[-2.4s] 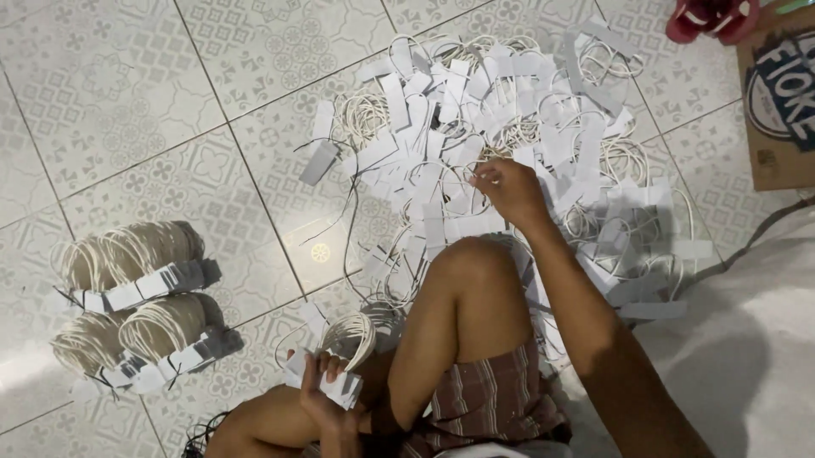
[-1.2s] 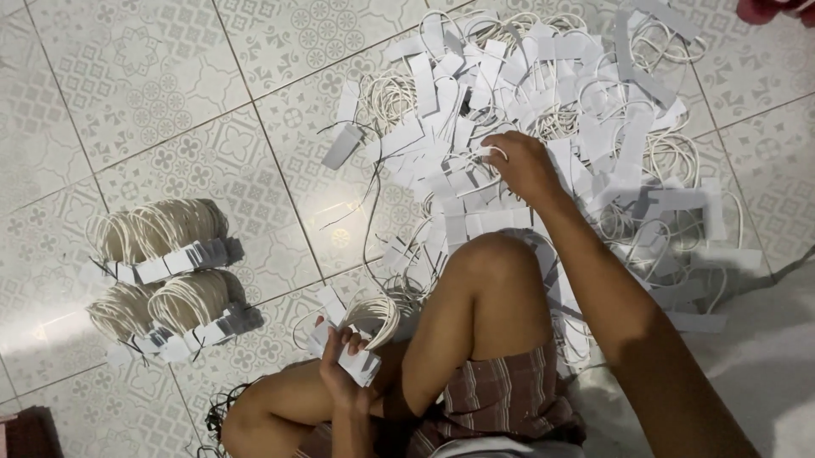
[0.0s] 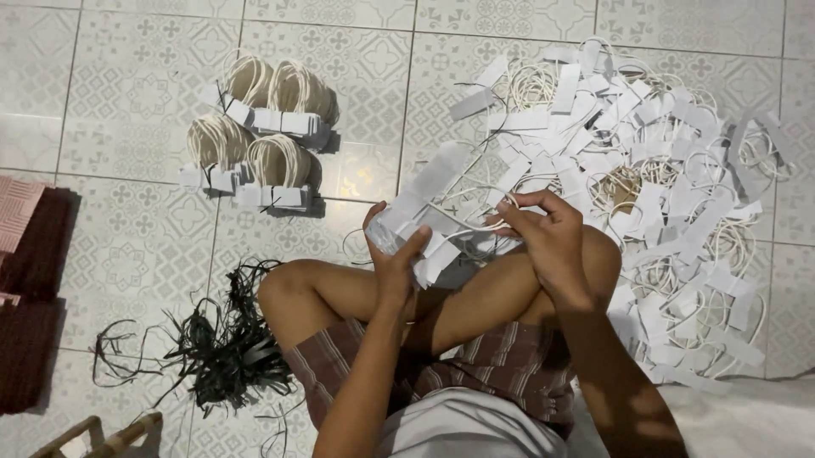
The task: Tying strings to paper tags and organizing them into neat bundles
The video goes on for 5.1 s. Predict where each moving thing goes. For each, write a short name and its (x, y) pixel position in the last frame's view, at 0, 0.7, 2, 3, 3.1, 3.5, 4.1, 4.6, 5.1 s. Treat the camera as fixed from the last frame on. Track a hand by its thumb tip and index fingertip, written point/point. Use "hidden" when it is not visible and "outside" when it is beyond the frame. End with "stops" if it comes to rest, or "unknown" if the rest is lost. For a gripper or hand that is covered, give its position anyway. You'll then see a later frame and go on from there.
stack of white paper tags with string loops: (418, 239) (361, 242) (364, 262) (423, 313) (424, 313) (419, 340) (427, 357) (445, 401) outside
small bunch of white tags with strings: (448, 193) (463, 247) (464, 261) hidden hidden hidden hidden hidden hidden
left hand: (430, 228)/(384, 206) (382, 241)/(342, 218) (358, 269)/(323, 229) (398, 321)/(400, 262) (400, 323)/(400, 264) (428, 353)/(425, 289) (443, 380)/(438, 315) (465, 421)/(466, 336) outside/(474, 386)
right hand: (501, 204)/(508, 199) (499, 211)/(497, 203) (492, 216)/(491, 210) (474, 264)/(465, 269) (472, 268)/(465, 270) (432, 330)/(428, 311) (446, 360)/(444, 342) (455, 385)/(458, 375) (470, 423)/(471, 446)

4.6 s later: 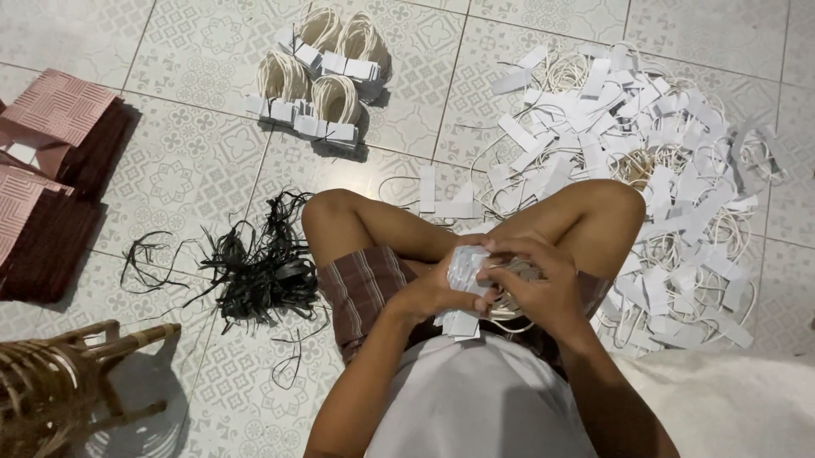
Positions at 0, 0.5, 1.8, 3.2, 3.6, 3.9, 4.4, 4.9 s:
stack of white paper tags with string loops: (471, 288) (478, 334) (441, 231) (425, 171) (430, 172) (424, 165) (429, 168) (440, 169)
white paper tag with string loop: hidden hidden hidden (477, 142) (444, 168) (441, 151) stops
left hand: (486, 309)/(494, 241) (486, 355)/(498, 279) (447, 224)/(457, 216) (420, 147)/(415, 140) (440, 155)/(427, 141) (443, 166)/(420, 139) (450, 166)/(432, 138) (446, 172)/(432, 140)
right hand: (484, 269)/(490, 255) (495, 296)/(496, 310) (447, 300)/(427, 206) (498, 150)/(493, 153) (480, 185)/(475, 186) (488, 163)/(488, 141) (487, 161)/(486, 150) (486, 163)/(483, 157)

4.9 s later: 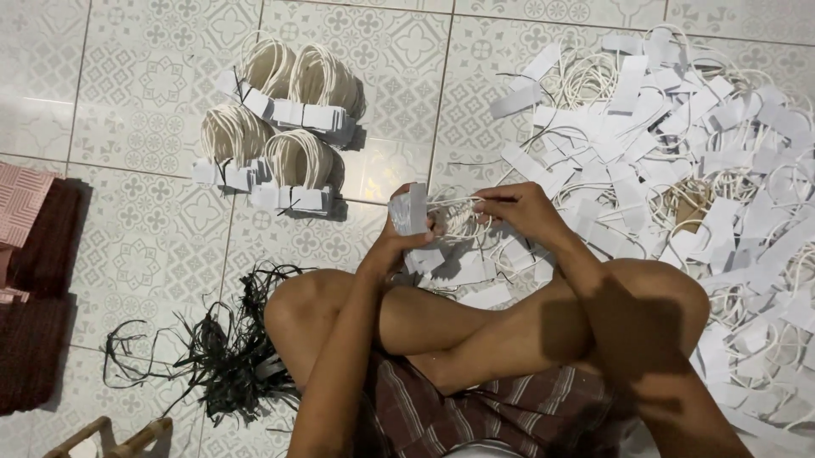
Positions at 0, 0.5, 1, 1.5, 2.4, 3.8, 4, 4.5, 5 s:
stack of white paper tags with string loops: (425, 224) (433, 237) (400, 206) (402, 206) (404, 215) (418, 222) (422, 231) (424, 236) (428, 233)
few white paper tags with string loops: hidden hidden hidden (515, 208) (458, 213) (420, 214) hidden hidden hidden
left hand: (432, 234)/(412, 186) (439, 245)/(438, 206) (405, 199)/(380, 175) (407, 200)/(381, 178) (404, 195)/(391, 178) (420, 212)/(406, 184) (440, 228)/(422, 186) (444, 230)/(431, 193) (443, 225)/(430, 186)
right hand: (481, 210)/(477, 200) (469, 219)/(467, 200) (506, 255)/(494, 244) (515, 182)/(514, 176) (497, 177)/(502, 162) (461, 204)/(466, 175) (438, 286)/(428, 189) (437, 288)/(428, 202) (433, 286)/(421, 214)

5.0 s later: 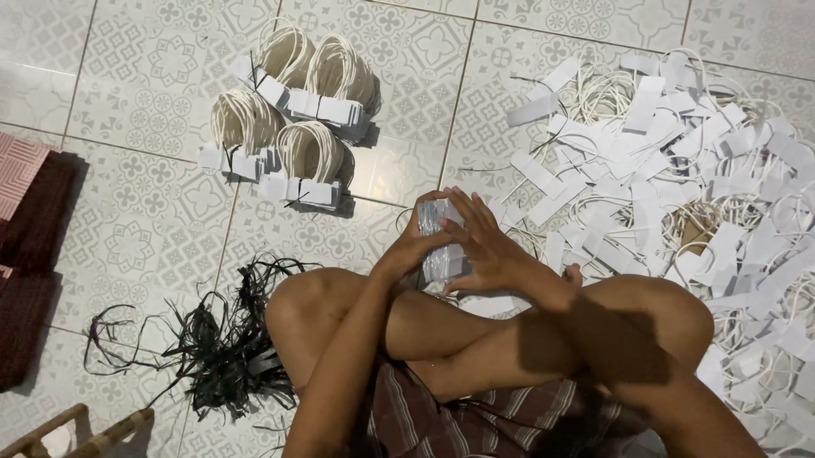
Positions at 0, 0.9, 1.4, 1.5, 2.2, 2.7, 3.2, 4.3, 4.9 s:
stack of white paper tags with string loops: (441, 238) (452, 245) (450, 247) (442, 244) (391, 202) (402, 202) (418, 212) (437, 364) (423, 298)
small bunch of white tags with strings: hidden hidden hidden hidden (575, 240) (567, 235) (549, 226) (471, 373) (476, 412)
left hand: (456, 231)/(445, 191) (468, 241)/(449, 192) (460, 239)/(448, 192) (455, 241)/(448, 195) (372, 182)/(375, 197) (392, 174)/(388, 180) (415, 197)/(402, 168) (445, 374)/(430, 331) (447, 296)/(402, 242)
right hand: (441, 292)/(436, 219) (445, 289)/(448, 206) (447, 290)/(437, 219) (440, 296)/(433, 211) (584, 208)/(579, 194) (578, 204)/(569, 205) (581, 214)/(608, 206) (519, 362)/(533, 322) (521, 379)/(536, 350)

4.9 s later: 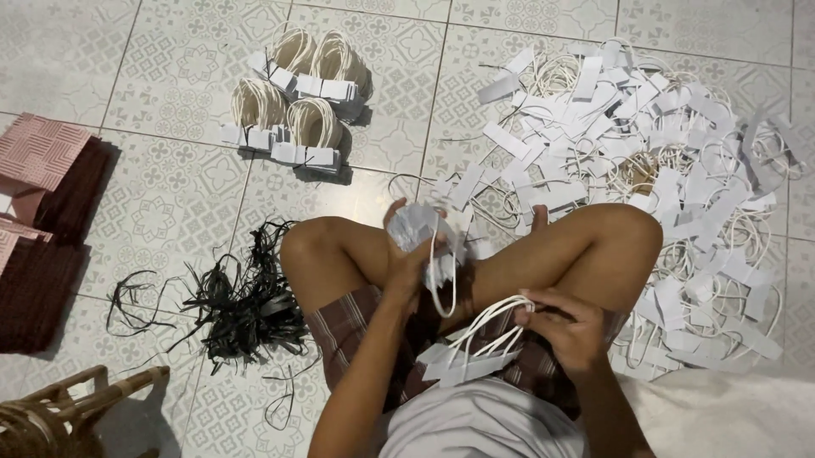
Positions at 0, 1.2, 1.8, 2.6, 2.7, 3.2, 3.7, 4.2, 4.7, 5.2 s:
stack of white paper tags with string loops: (423, 242) (465, 279) (468, 277) (470, 272) (470, 271) (473, 284) (474, 296) (470, 303) (470, 310) (477, 327)
white paper tag with string loop: (443, 261) (417, 170) stops
left hand: (443, 233)/(404, 199) (451, 294)/(451, 231) (456, 293)/(448, 238) (461, 306)/(447, 221) (461, 303)/(447, 222) (467, 327)/(462, 239) (471, 315)/(466, 244) (481, 336)/(463, 244) (475, 336)/(466, 248) (483, 355)/(483, 272)
right hand: (512, 316)/(523, 290) (518, 286)/(533, 254) (462, 348)/(461, 313) (477, 347)/(487, 307) (473, 346)/(488, 313) (460, 364)/(480, 311) (470, 352)/(465, 296) (479, 362)/(457, 294) (470, 388)/(462, 313) (461, 400)/(465, 327)

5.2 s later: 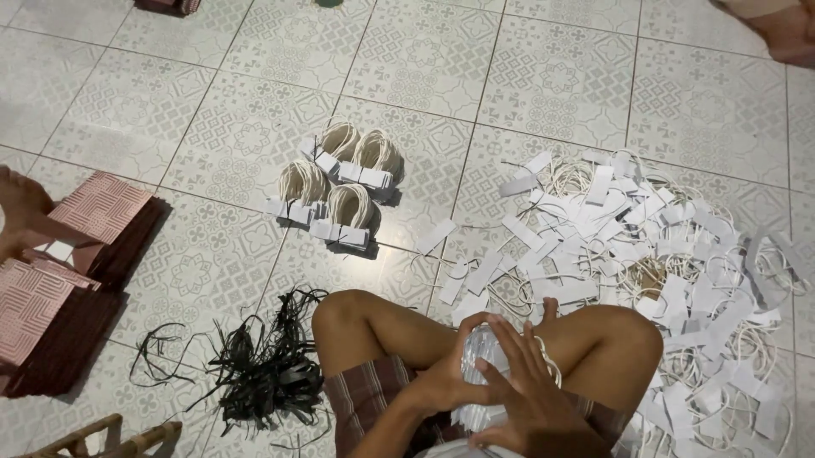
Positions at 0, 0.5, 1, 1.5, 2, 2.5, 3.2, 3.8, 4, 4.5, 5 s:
stack of white paper tags with string loops: (486, 369) (485, 382) (484, 383) (483, 386) (460, 347) (467, 351) (533, 387) (544, 339) (533, 334) (500, 329) (494, 324)
left hand: (492, 396)/(494, 317) (494, 398)/(477, 313) (497, 415)/(475, 311) (481, 451)/(474, 310) (455, 377)/(418, 272) (468, 386)/(439, 277) (533, 456)/(555, 403) (554, 396)/(554, 337) (547, 371)/(538, 310) (499, 349)/(484, 297) (500, 341)/(481, 295)
right hand: (468, 445)/(476, 365) (457, 454)/(471, 381) (449, 452)/(456, 391) outside/(440, 392) (499, 369)/(544, 292) (502, 358)/(508, 302) (512, 325)/(516, 321) (552, 294)/(547, 294) (572, 326)/(556, 288) (671, 282)/(691, 263) (649, 274)/(666, 274)

